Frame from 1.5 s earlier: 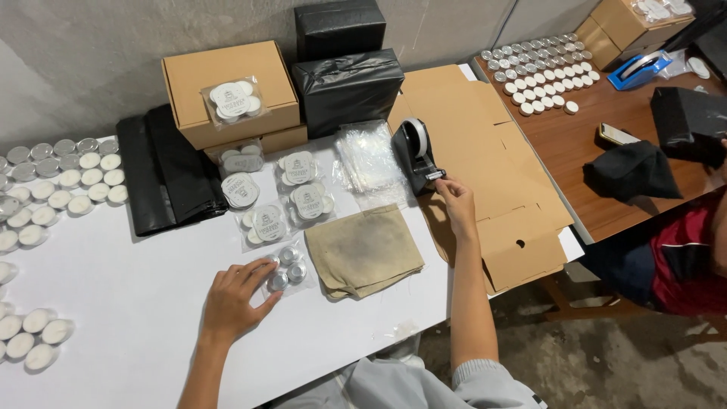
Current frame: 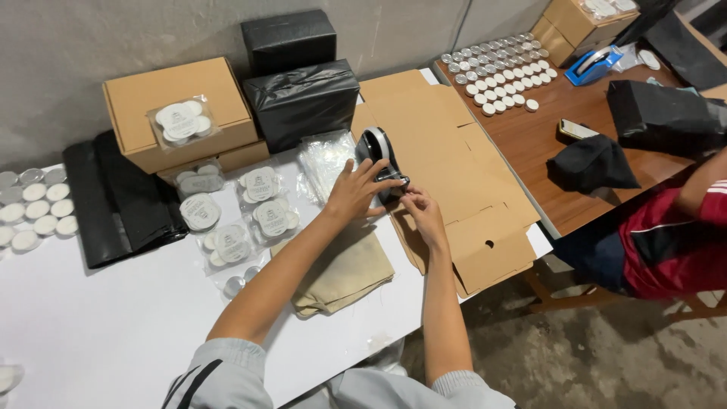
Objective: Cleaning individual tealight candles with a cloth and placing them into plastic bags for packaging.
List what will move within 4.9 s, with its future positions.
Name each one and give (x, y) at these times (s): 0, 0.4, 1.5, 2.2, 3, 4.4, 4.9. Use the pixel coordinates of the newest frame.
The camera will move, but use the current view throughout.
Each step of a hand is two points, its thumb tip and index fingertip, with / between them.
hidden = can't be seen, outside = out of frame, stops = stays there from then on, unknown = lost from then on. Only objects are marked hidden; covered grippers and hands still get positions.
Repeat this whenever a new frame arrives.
clear plastic bag of four tealights: (241, 283) (241, 283) (241, 283) (237, 297) (245, 298) (242, 291) (245, 289)
left hand: (384, 210)/(404, 181) (283, 223)/(286, 196) (202, 287)/(206, 280) (235, 327)/(220, 282) (219, 310)/(212, 311) (233, 317)/(228, 298) (233, 319)/(227, 293)
right hand: (400, 199)/(399, 202) (433, 197)/(434, 194) (270, 256)/(271, 217) (247, 310)/(241, 260) (257, 317)/(240, 278) (243, 297)/(240, 263) (237, 296)/(255, 266)

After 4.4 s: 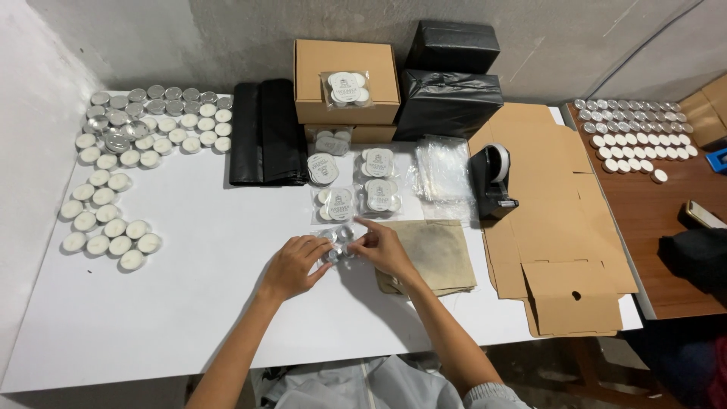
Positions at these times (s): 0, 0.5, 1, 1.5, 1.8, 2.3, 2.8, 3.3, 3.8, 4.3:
clear plastic bag of four tealights: (338, 247) (341, 246) (339, 245) (340, 244) (340, 244) (337, 244) (340, 245) (336, 254) (336, 233) (334, 203)
left hand: (332, 264)/(332, 247) (330, 266)/(334, 242) (330, 267)/(342, 243) (337, 263)/(342, 244) (335, 261)/(344, 245) (335, 264)/(336, 252) (336, 264)/(331, 252) (334, 268)/(318, 243) (326, 242)/(332, 229) (324, 226)/(327, 210)
right hand: (348, 250)/(352, 221) (347, 247)/(360, 229) (349, 242)/(361, 227) (367, 251)/(364, 242) (381, 239)/(390, 216) (351, 263)/(348, 243) (348, 270)/(351, 259) (350, 265)/(356, 238) (360, 242)/(356, 228) (351, 222)/(349, 212)

